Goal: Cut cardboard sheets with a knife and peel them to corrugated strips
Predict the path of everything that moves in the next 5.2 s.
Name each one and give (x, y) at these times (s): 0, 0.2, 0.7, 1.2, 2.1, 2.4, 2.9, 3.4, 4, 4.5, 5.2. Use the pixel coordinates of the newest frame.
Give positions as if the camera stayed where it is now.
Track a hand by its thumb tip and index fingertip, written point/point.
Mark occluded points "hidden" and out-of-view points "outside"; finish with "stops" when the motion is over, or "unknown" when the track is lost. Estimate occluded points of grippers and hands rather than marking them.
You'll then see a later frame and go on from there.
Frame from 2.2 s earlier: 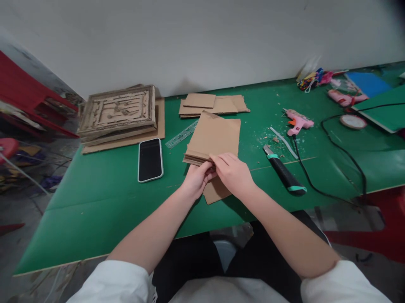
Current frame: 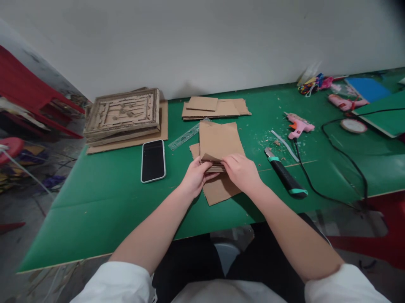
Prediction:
corrugated cardboard sheet with brown paper liner: (221, 147) (221, 147) (220, 147) (220, 147) (220, 147) (219, 147) (220, 151) (220, 152) (215, 147) (212, 149) (214, 151)
right hand: (224, 162)/(224, 164) (224, 161)/(224, 164) (225, 161)/(225, 163) (226, 160)/(225, 162) (228, 158)/(228, 160) (227, 160)/(227, 162) (223, 163)/(220, 165) (224, 161)/(227, 166) (228, 158)/(228, 160) (224, 159)/(227, 166) (226, 156)/(233, 163)

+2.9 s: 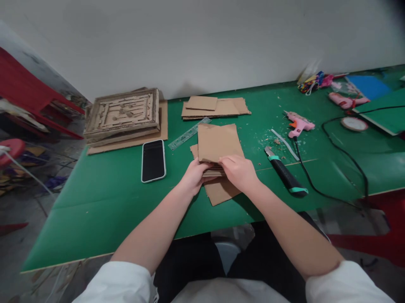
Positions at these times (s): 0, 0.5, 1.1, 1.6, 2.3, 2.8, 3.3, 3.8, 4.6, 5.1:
left hand: (215, 164)/(215, 159) (216, 163)/(216, 160) (211, 155)/(218, 153) (219, 165)/(219, 157) (219, 166)/(218, 157) (215, 164)/(216, 156) (225, 172)/(225, 164) (225, 171)/(226, 163) (226, 171)/(227, 167) (221, 166)/(221, 161)
right hand: (223, 163)/(220, 164) (223, 160)/(227, 166) (227, 157)/(228, 159) (223, 158)/(227, 165) (226, 155)/(233, 162) (224, 160)/(225, 156) (221, 159)/(217, 153) (219, 156)/(217, 155) (224, 152)/(225, 152) (223, 153)/(224, 151)

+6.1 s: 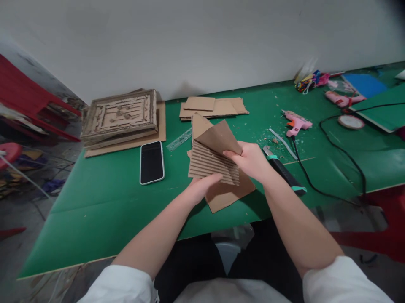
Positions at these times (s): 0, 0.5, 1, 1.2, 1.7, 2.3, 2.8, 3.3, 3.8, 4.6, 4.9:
corrugated cardboard sheet with brown paper liner: (215, 151) (219, 154) (217, 160) (217, 161) (218, 160) (213, 158) (215, 160) (218, 159) (218, 158) (220, 166) (222, 168)
left hand: (222, 176)/(223, 161) (215, 162)/(216, 150) (214, 163)/(211, 150) (214, 163)/(211, 150) (214, 163)/(212, 150) (206, 162)/(203, 152) (210, 160)/(207, 151) (211, 159)/(207, 150) (209, 158)/(207, 150) (205, 155)/(205, 146) (205, 156)/(206, 147)
right hand: (228, 150)/(226, 152) (231, 159)/(222, 157) (224, 160)/(221, 162) (223, 158)/(223, 163) (225, 151)/(222, 151) (228, 161)/(222, 158) (227, 154)/(227, 155) (228, 146)/(227, 149) (228, 142)/(228, 138) (206, 153)/(209, 153) (208, 150)/(215, 152)

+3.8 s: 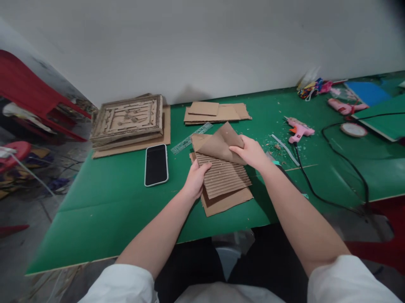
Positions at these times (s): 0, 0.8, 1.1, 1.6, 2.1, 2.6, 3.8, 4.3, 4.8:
corrugated cardboard sheet with brown paper liner: (221, 162) (223, 170) (225, 172) (227, 172) (227, 170) (221, 164) (203, 145) (205, 145) (203, 148)
left hand: (212, 162)/(211, 155) (209, 160)/(209, 151) (209, 160)/(209, 152) (210, 161)/(210, 154) (208, 160)/(208, 152) (202, 158)/(202, 152) unknown
right hand: (231, 147)/(231, 143) (210, 158)/(213, 157) (211, 155)/(218, 157) (217, 147)/(226, 148) (222, 139)/(232, 141) (223, 152)/(230, 122) (223, 152)/(220, 145) (227, 147)/(228, 139) (220, 159)/(226, 169)

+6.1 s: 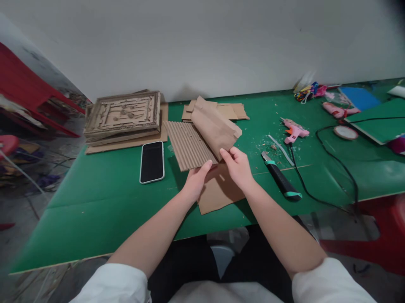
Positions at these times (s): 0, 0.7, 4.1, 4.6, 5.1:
right hand: (222, 150)/(227, 161) (212, 162)/(210, 165) (231, 146)/(240, 134) (249, 139)/(274, 129) (222, 160)/(218, 154)

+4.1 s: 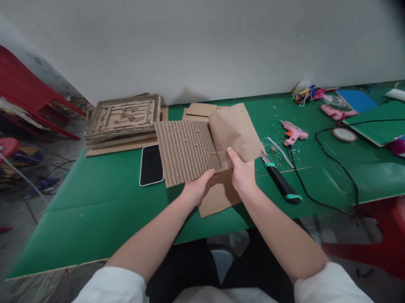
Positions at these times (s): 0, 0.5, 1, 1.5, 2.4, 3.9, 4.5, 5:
corrugated cardboard sheet with brown paper liner: (204, 147) (195, 147) (200, 150) (202, 150) (194, 145) (199, 148) (200, 151) (200, 151)
left hand: (212, 170)/(213, 167) (207, 171)/(200, 169) (212, 174)/(211, 169) (214, 176)/(207, 173) (207, 165)/(204, 167) (204, 164)/(205, 167) (206, 165)/(210, 164) (205, 167)/(210, 166)
right hand: (231, 148)/(240, 136) (248, 142)/(273, 132) (222, 163)/(217, 156) (225, 172)/(222, 171) (215, 176)/(218, 175) (224, 168)/(219, 166) (219, 171)/(218, 170) (219, 172)/(216, 171)

